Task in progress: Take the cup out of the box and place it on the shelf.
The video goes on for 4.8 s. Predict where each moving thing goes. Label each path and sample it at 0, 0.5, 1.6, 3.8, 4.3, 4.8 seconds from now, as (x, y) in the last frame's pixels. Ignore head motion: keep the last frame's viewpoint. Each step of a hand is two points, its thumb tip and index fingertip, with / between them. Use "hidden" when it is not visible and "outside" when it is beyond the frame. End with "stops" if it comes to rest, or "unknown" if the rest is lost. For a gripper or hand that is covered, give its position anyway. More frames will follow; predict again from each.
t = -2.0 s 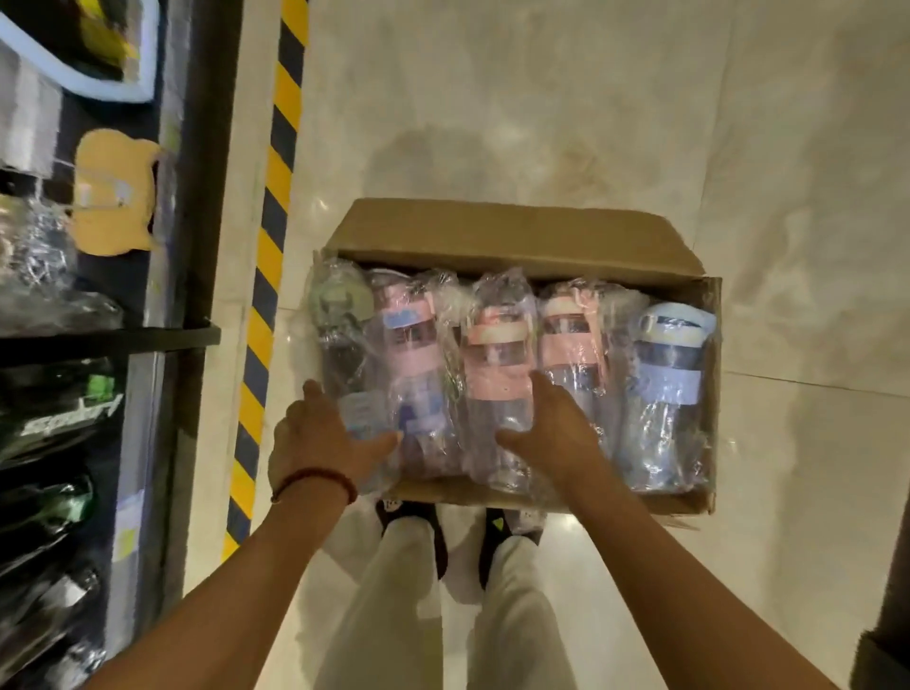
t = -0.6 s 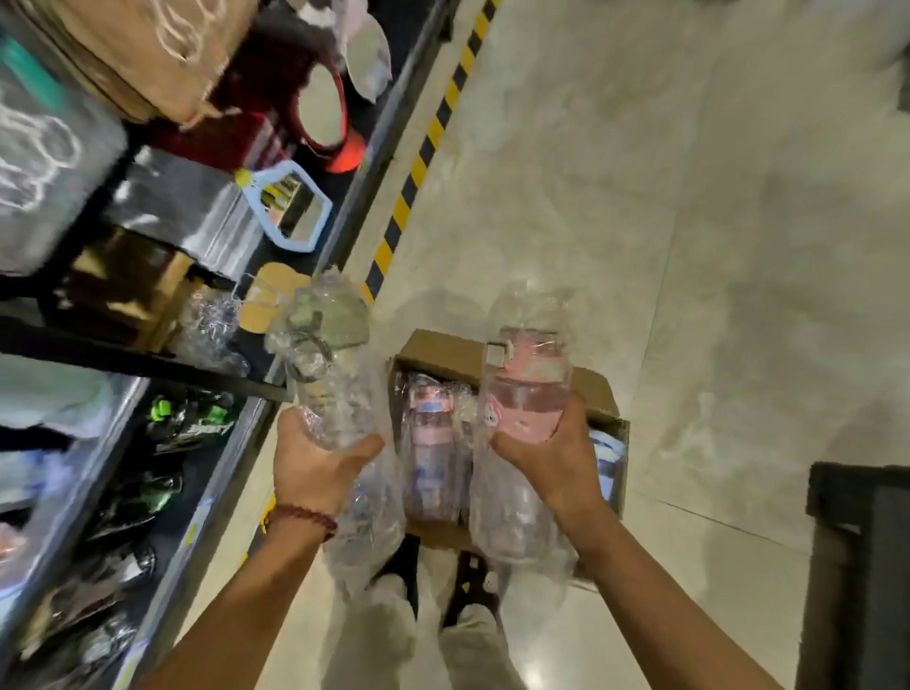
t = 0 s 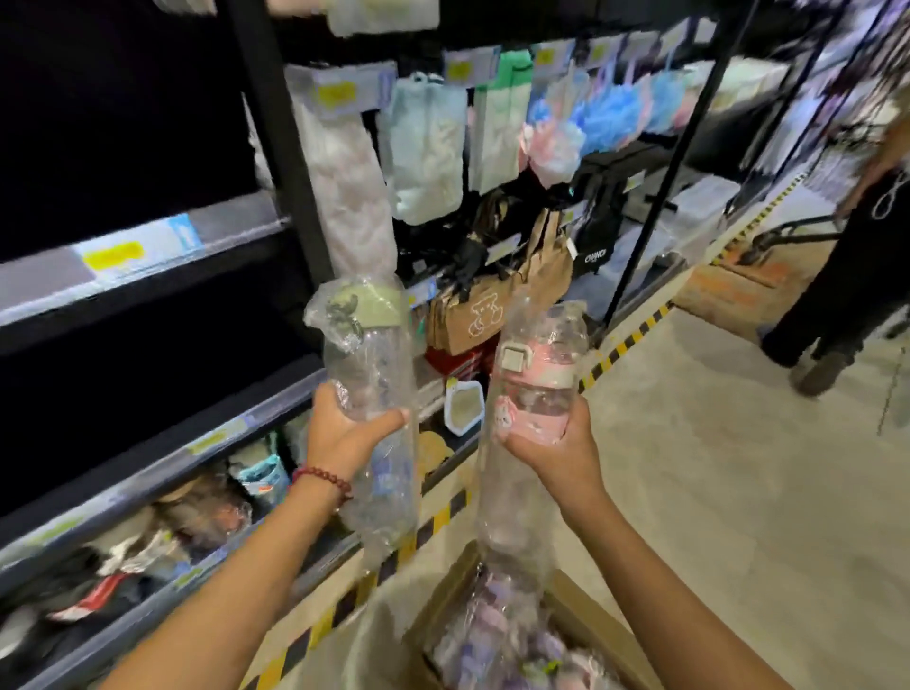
clear bottle with green lid: (375, 410) outside outside hidden hidden outside
pink bottle with cartoon sticker: (528, 441) (209, 425) (109, 470) (86, 386) (64, 377) (53, 392)
left hand: (409, 407)/(362, 382) (27, 471)/outside outside unknown
right hand: (498, 436)/(545, 384) (166, 431)/(224, 351) (80, 474)/(96, 423) (76, 445)/(102, 434) (54, 430)/(89, 384) (53, 440)/(92, 382)

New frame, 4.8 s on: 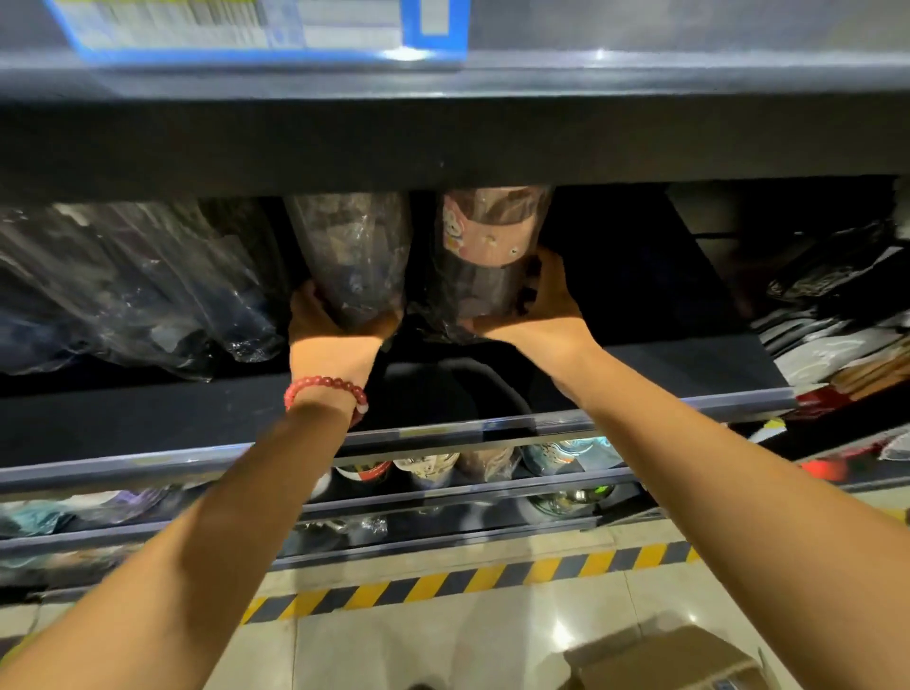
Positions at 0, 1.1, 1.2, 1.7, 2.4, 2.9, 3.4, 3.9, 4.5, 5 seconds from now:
clear bottle with green lid: (353, 245) hidden hidden hidden hidden hidden hidden hidden hidden (377, 296)
pink bottle with cartoon sticker: (483, 249) hidden hidden hidden hidden hidden hidden hidden hidden (533, 281)

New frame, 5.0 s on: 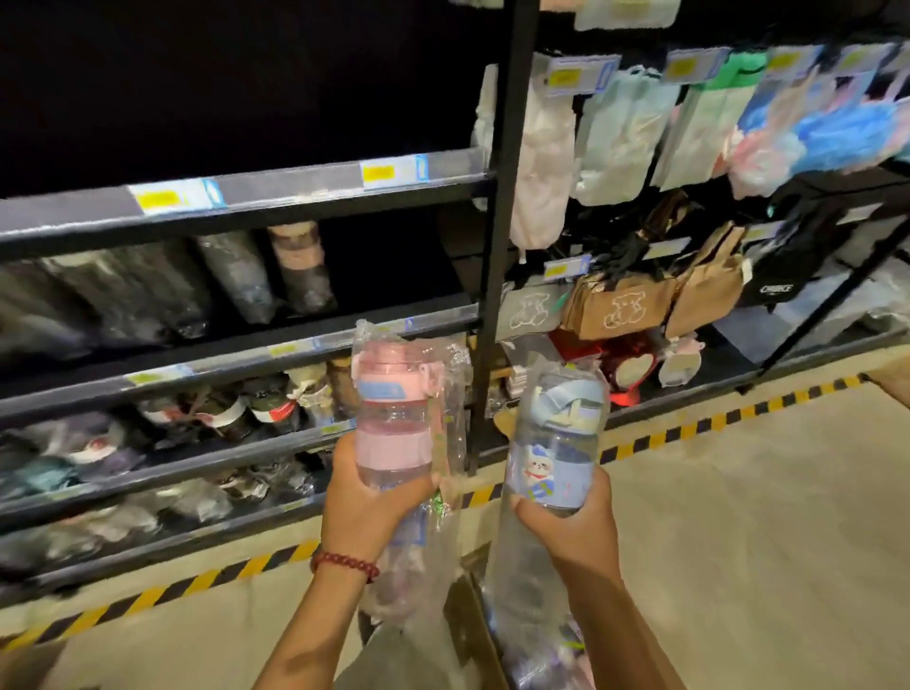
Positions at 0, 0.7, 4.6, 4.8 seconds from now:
pink bottle with blue lid latch: (398, 474) (291, 392) hidden (363, 256)
light blue cartoon bottle: (549, 495) (396, 384) (413, 242) (410, 244)
left hand: (437, 483)/(393, 427) (324, 388)/(289, 361) unknown
right hand: (510, 501)/(557, 459) (379, 402)/(420, 360) (407, 261)/(441, 226) (418, 274)/(442, 252)

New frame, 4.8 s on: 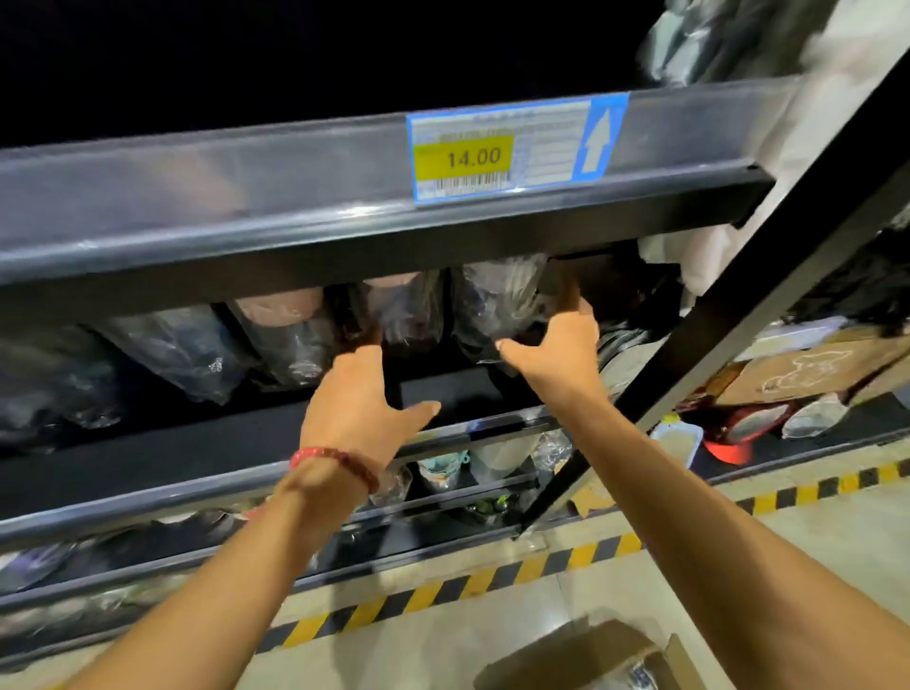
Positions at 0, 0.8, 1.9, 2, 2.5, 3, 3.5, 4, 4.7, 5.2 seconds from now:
left hand: (432, 395)/(387, 371) outside outside outside outside outside outside outside outside unknown
right hand: (497, 338)/(542, 291) outside outside outside outside outside outside outside unknown

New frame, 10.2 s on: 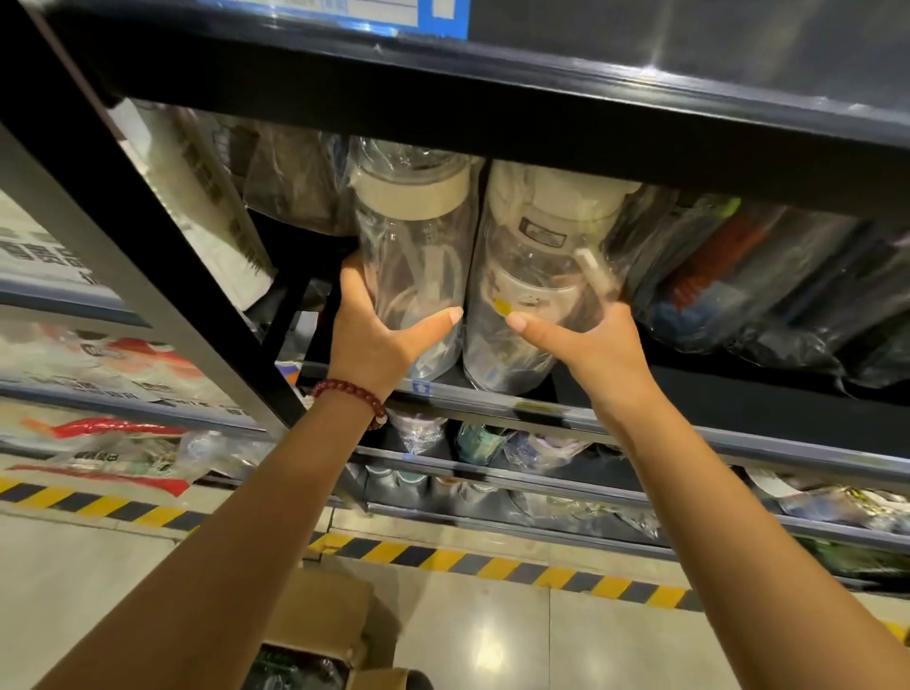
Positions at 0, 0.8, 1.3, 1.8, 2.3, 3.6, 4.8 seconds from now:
clear bottle with gray lid and white collar: (415, 260) (503, 311) hidden hidden hidden hidden hidden
cream bottle with carry strap: (537, 277) (663, 334) hidden hidden hidden hidden hidden
left hand: (448, 316)/(394, 266) outside/(709, 637) unknown
right hand: (511, 328)/(543, 278) outside unknown

